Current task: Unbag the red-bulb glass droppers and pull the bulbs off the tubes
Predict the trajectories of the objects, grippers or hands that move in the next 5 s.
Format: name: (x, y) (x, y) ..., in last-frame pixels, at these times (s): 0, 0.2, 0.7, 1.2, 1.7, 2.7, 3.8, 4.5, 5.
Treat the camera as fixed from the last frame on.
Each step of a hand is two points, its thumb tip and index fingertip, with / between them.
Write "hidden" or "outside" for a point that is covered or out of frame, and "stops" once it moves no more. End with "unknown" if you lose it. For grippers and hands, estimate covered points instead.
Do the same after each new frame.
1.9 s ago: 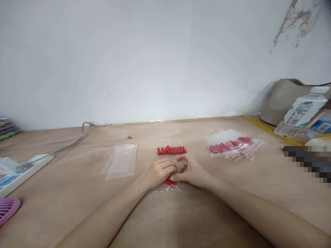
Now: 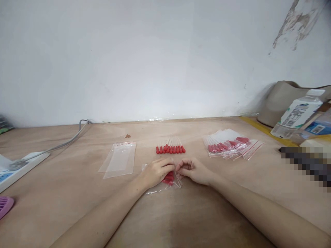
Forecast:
clear zip bag: (164, 180) (163, 180) (163, 180) (159, 175) (165, 171) (167, 170) stops
bunch of red-bulb glass droppers: hidden hidden hidden hidden hidden (172, 166) (189, 133) (172, 147) (178, 146)
left hand: (172, 168)/(176, 170) (171, 168)/(173, 170) (169, 168)/(169, 171) (163, 159)/(168, 160) (162, 177)/(164, 161) (166, 170)/(167, 164) (164, 171)/(165, 163) stops
right hand: (176, 173)/(177, 171) (179, 175)/(173, 175) (179, 170)/(177, 175) (177, 164)/(173, 169) (171, 172)/(172, 164) (171, 172)/(168, 169) (191, 133)/(192, 132) (173, 148)/(171, 148) (185, 145)/(179, 143)

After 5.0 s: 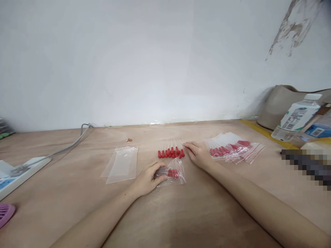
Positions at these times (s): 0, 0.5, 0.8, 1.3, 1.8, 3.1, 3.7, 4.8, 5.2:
clear zip bag: (171, 173) (171, 172) (171, 172) (171, 172) (170, 175) (169, 181) (169, 182) (130, 161) (125, 160)
clear zip bag: (218, 147) (218, 147) (218, 147) (218, 147) (218, 147) (218, 147) (218, 147) (217, 148) (221, 133)
bunch of red-bulb glass droppers: (180, 150) (186, 150) (187, 151) (189, 150) (189, 150) hidden hidden hidden hidden
bunch of red-bulb glass droppers: (172, 173) (172, 173) (172, 173) (174, 173) (179, 173) (184, 151) (186, 150) stops
left hand: (167, 176)/(168, 167) (167, 176)/(168, 167) (167, 176)/(168, 166) (167, 179)/(170, 167) (170, 185)/(174, 168) (163, 169)/(164, 167) (163, 168)/(162, 165) (130, 156)/(128, 150) (136, 155)/(134, 150)
right hand: (187, 149)/(181, 146) (190, 152)/(189, 146) (191, 151)/(190, 147) (183, 173)/(182, 174) (181, 178)/(181, 173) (187, 149)/(181, 151) (189, 148)/(187, 146) (220, 155)/(218, 156) (232, 129)/(232, 129)

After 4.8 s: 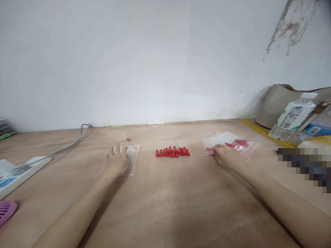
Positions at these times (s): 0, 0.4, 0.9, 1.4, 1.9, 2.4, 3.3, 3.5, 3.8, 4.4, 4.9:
clear zip bag: (214, 147) (217, 132) (162, 182) (161, 190) (160, 193) (162, 192) (161, 192) (157, 184) (162, 182) (171, 172) (171, 172)
left hand: (128, 156)/(127, 150) (135, 154)/(132, 149) (162, 164)/(166, 162) (169, 169)/(178, 169) (173, 176)/(178, 176) (172, 177)/(175, 177) (171, 173)/(174, 178) (165, 165)/(170, 168) (169, 175)/(173, 160) (171, 181)/(169, 156) (171, 181)/(170, 157)
right hand: (217, 154)/(215, 155) (227, 128)/(228, 128) (169, 166)/(170, 169) (174, 178)/(173, 172) (172, 185)/(171, 177) (172, 179)/(172, 174) (174, 175)/(178, 176) (175, 172)/(175, 169) (176, 171)/(172, 171) (175, 179)/(174, 169) (172, 173)/(171, 169)

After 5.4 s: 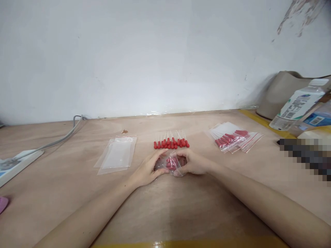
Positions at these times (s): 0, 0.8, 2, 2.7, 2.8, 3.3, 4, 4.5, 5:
clear zip bag: (170, 164) (169, 162) (165, 168) (165, 166) (168, 166) (166, 171) (170, 168) (162, 181) (161, 181)
bunch of red-bulb glass droppers: (172, 162) (179, 156) (156, 143) stops
bunch of red-bulb glass droppers: hidden hidden (172, 166) (171, 166) (172, 167) (173, 171) (185, 158) (200, 127) (176, 140)
left hand: (168, 170)/(168, 150) (167, 169)/(168, 152) (154, 139)/(156, 135) (154, 146)/(156, 141) (160, 160)/(164, 154) (167, 176)/(172, 161) (166, 177)/(175, 163) (170, 180)/(174, 169) unknown
right hand: (174, 176)/(167, 163) (176, 164)/(173, 156) (157, 142)/(156, 143) (182, 160)/(181, 158) (180, 164)/(178, 161) (180, 177)/(177, 172) (189, 161)/(184, 155) (204, 126)/(200, 124) (176, 143)/(172, 139)

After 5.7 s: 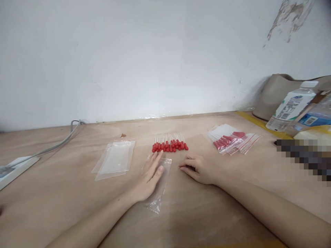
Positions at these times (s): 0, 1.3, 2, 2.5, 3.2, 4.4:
clear zip bag: (158, 185) hidden (115, 161) stops
clear zip bag: (221, 140) (212, 130) (161, 178) (170, 178) (167, 180) (163, 183)
right hand: (183, 168)/(180, 169) (216, 130)/(217, 131) (172, 174)/(174, 176) (183, 167)/(179, 167) (182, 172)/(178, 174) (182, 172)/(181, 175)

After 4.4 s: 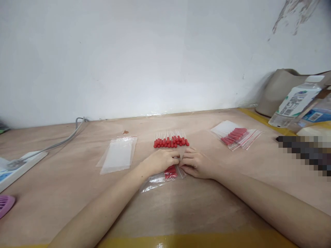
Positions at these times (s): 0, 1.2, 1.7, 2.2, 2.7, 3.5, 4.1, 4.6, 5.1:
clear zip bag: (164, 176) (162, 172) (165, 172) (169, 163) (171, 162) stops
bunch of red-bulb glass droppers: hidden hidden hidden (173, 159) (178, 154) (204, 125) (189, 135) (190, 139) (189, 138)
left hand: (178, 162)/(178, 167) (171, 157)/(171, 161) (171, 160)/(177, 157) (167, 169)/(169, 155) (168, 168)/(169, 156) stops
right hand: (182, 166)/(181, 169) (182, 165)/(180, 168) (178, 161)/(172, 158) (174, 166)/(177, 161) (178, 158)/(177, 156) (204, 127)/(204, 126) (192, 141)/(184, 140) (189, 144)/(187, 134) (185, 141)/(185, 137)

